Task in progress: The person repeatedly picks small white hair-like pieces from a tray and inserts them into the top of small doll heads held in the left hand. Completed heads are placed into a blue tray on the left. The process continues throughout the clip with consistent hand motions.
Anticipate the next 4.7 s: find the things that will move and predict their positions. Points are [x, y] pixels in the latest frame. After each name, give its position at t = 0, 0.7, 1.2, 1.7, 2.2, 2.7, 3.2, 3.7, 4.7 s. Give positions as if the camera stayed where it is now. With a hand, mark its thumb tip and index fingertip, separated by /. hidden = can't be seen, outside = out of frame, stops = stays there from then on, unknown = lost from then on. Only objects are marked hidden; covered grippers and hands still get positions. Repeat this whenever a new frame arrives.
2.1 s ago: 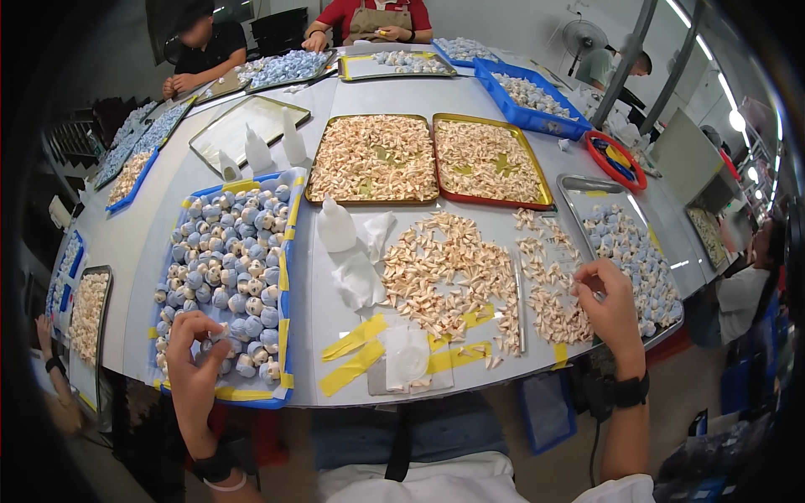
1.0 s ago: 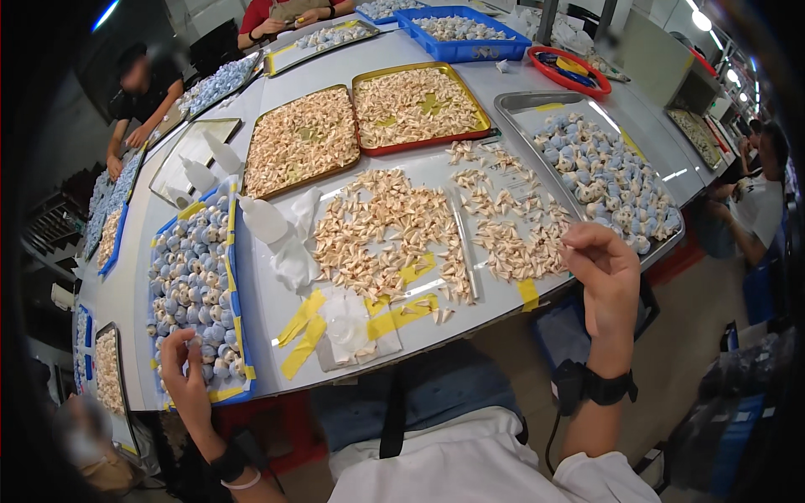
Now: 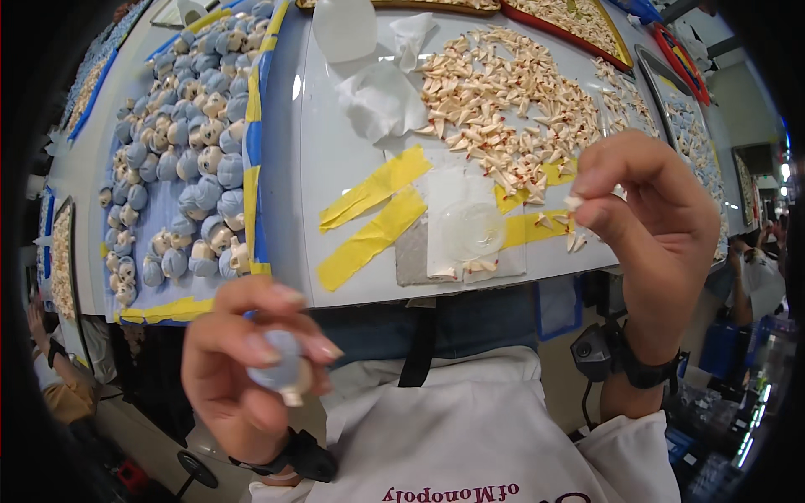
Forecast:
blue-haired doll head: [279, 363] [387, 327] [395, 331] [428, 349] [449, 355] [462, 383] [424, 330] [434, 324] [393, 323]
small cream pointed ear piece: [574, 202] [481, 227] [526, 318] [536, 348] [495, 386] [482, 386] [437, 341] [444, 335] [406, 331]
left hand: [266, 406]/[257, 335] [414, 371]/[400, 287] [395, 350]/[396, 290] [457, 399]/[430, 319] [464, 403]/[449, 319] [501, 413]/[463, 343] [461, 378]/[428, 297] [457, 360]/[436, 293] [440, 367]/[391, 278]
right hand: [580, 214]/[600, 192] [515, 210]/[511, 199] [519, 326]/[551, 298] [528, 352]/[557, 330] [489, 382]/[519, 368] [489, 351]/[496, 368] [642, 219]/[645, 200] [615, 192]/[616, 175] [612, 233]/[612, 203]

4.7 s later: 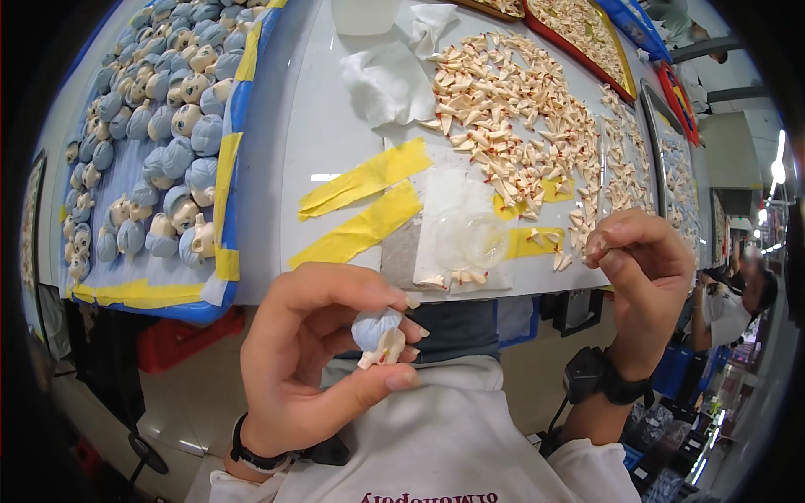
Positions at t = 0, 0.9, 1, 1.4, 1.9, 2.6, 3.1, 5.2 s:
blue-haired doll head: [377, 336] [406, 361] [408, 361] [402, 356] [415, 367] [676, 243] [684, 237] hidden
small cream pointed ear piece: [392, 346] [383, 345] [383, 348] [370, 357] hidden hidden hidden hidden
small cream pointed ear piece: [594, 257] [493, 231] [499, 242] [470, 354] [443, 368] hidden hidden hidden
left hand: [427, 387]/[378, 284] [428, 419]/[427, 334] [421, 414]/[416, 329] [443, 421]/[387, 307] [442, 406]/[411, 328] [81, 219]/[76, 176] [154, 166]/[138, 113] [227, 376]/[190, 299]
right hand: [603, 258]/[610, 230] [533, 235]/[534, 227] [538, 237]/[540, 231] [481, 352]/[500, 340] [456, 374]/[481, 344] [681, 254]/[678, 232] [681, 249]/[686, 227] [611, 224]/[622, 205]

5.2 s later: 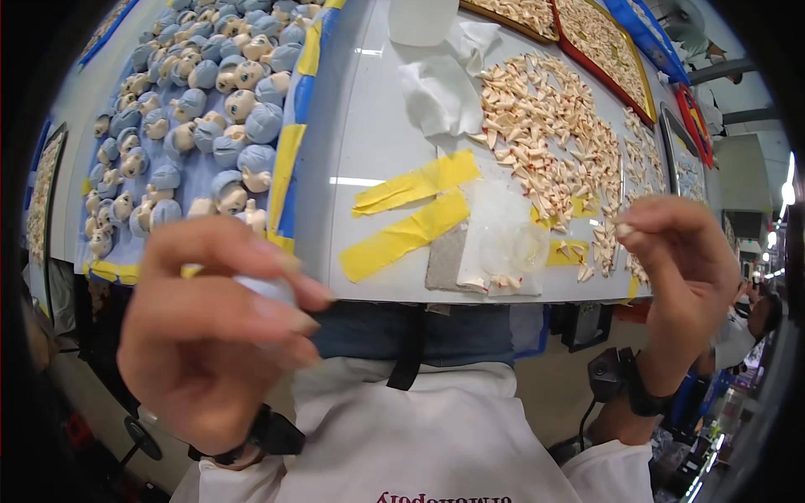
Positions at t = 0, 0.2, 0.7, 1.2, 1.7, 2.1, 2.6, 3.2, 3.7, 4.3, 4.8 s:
blue-haired doll head: [267, 297] [333, 312] [450, 332] [472, 361] [449, 342] [433, 328] [443, 334] [436, 358] [443, 371] [468, 339] [473, 354]
small cream pointed ear piece: [624, 230] [545, 245] [532, 248] [523, 393] [513, 388] [449, 339] [449, 354] hidden hidden [434, 342] [439, 362]
small cream pointed ear piece: hidden hidden hidden hidden hidden hidden hidden [621, 244] [539, 244] [528, 344] [496, 356]
left hand: [285, 362]/[253, 279] [406, 405]/[400, 351] [473, 372]/[443, 289] [487, 411]/[474, 329] [494, 381]/[496, 343] [454, 356]/[446, 298] [456, 363]/[444, 309] [464, 416]/[459, 366] [472, 413]/[458, 340] [498, 399]/[456, 292] [488, 402]/[453, 320]
right hand: [633, 239]/[644, 223] [568, 242]/[576, 225] [566, 243]/[566, 228] [502, 416]/[550, 381] [505, 348]/[522, 363] [623, 197]/[623, 175] [639, 181]/[642, 169] [621, 253]/[632, 232] [563, 252]/[575, 245] [529, 355]/[561, 335] [489, 371]/[520, 346]

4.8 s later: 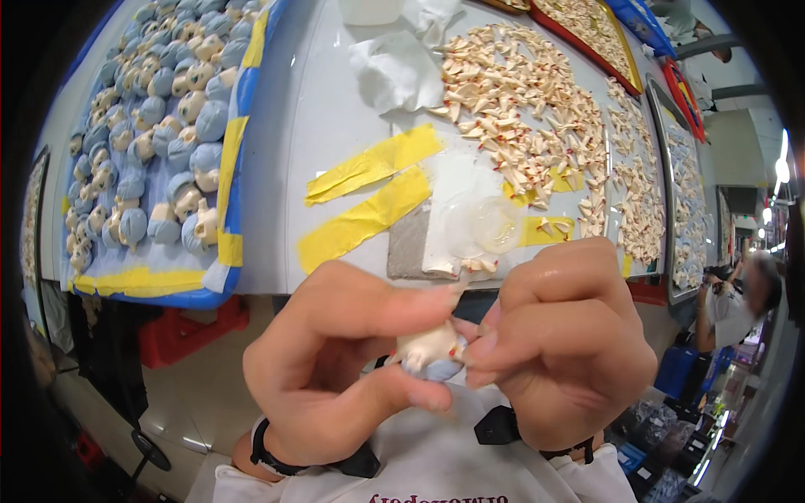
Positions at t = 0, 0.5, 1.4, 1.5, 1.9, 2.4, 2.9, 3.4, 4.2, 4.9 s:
blue-haired doll head: [431, 351] [687, 229] hidden hidden hidden hidden hidden hidden hidden hidden
blue-haired doll head: hidden hidden [141, 201] [147, 198] [149, 203] [178, 334] [353, 313] [357, 295] [430, 336] [461, 381]
small cream pointed ear piece: hidden hidden hidden hidden hidden [642, 207] [494, 232] [557, 272] [591, 334] [483, 387]
left hand: [452, 404]/[407, 313] [204, 253]/[167, 189] [130, 212]/[131, 181] [134, 211]/[137, 175] [132, 219]/[138, 190] [209, 399]/[150, 297] [350, 346]/[358, 264] [366, 335]/[352, 228] [466, 413]/[429, 284] [482, 389]/[466, 333]
right hand: [455, 368]/[484, 340] [685, 230]/[687, 214] [647, 183]/[647, 173] [648, 181]/[648, 173] [678, 182]/[671, 168] [650, 216]/[663, 197] [532, 220]/[531, 201] [562, 284]/[588, 255] [604, 342]/[611, 312] [483, 357]/[506, 377]

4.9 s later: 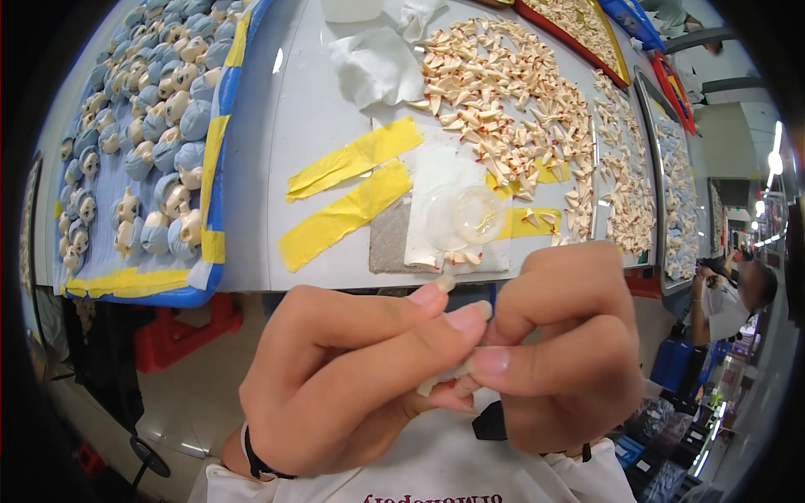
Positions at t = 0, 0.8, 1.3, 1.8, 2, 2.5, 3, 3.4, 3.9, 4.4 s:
blue-haired doll head: [445, 375] [381, 323] [363, 331] [361, 330] [365, 333] [351, 329] [366, 337] [363, 333] [355, 355] [369, 384]
small cream pointed ear piece: [468, 381] [403, 339] [384, 344] [382, 344] [386, 347] [371, 342] [384, 351] [361, 357] [329, 365] [334, 386]
small cream pointed ear piece: hidden hidden hidden hidden [529, 197] [571, 186] [599, 242] [590, 243] [616, 250] [695, 254]
left hand: [467, 384]/[449, 326] [410, 370]/[373, 287] [395, 375]/[354, 292] [389, 375]/[353, 288] [390, 376]/[356, 294] [375, 364]/[349, 291] [392, 383]/[357, 297] [389, 378]/[352, 276] [396, 423]/[347, 293] [393, 453]/[357, 373]
right hand: [468, 351]/[489, 369] [573, 169]/[580, 159] [595, 165]/[598, 155] [570, 201]/[569, 180] [553, 202]/[555, 190] [595, 181]/[599, 164] [595, 258]/[623, 230] [593, 247]/[606, 223] [618, 254]/[623, 234] [701, 280]/[697, 240]

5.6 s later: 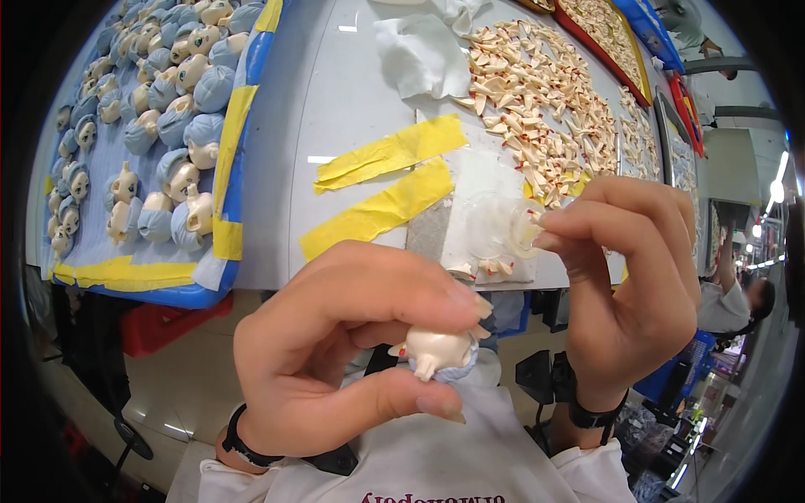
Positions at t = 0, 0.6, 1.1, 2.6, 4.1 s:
blue-haired doll head: [440, 351] [463, 367] [694, 254] hidden hidden
blue-haired doll head: hidden hidden hidden [129, 157] [415, 341]
small cream pointed ear piece: [399, 351] [427, 378] hidden hidden hidden
small cream pointed ear piece: [535, 219] [493, 367] hidden hidden hidden
left hand: [466, 429]/[437, 306] [476, 426]/[439, 325] [237, 248]/[187, 156] [109, 163]/[122, 140] [420, 369]/[395, 263]
right hand: [561, 231]/[577, 226] [481, 390]/[522, 353] [689, 255]/[691, 239] [660, 207]/[659, 195] [562, 224]/[571, 204]

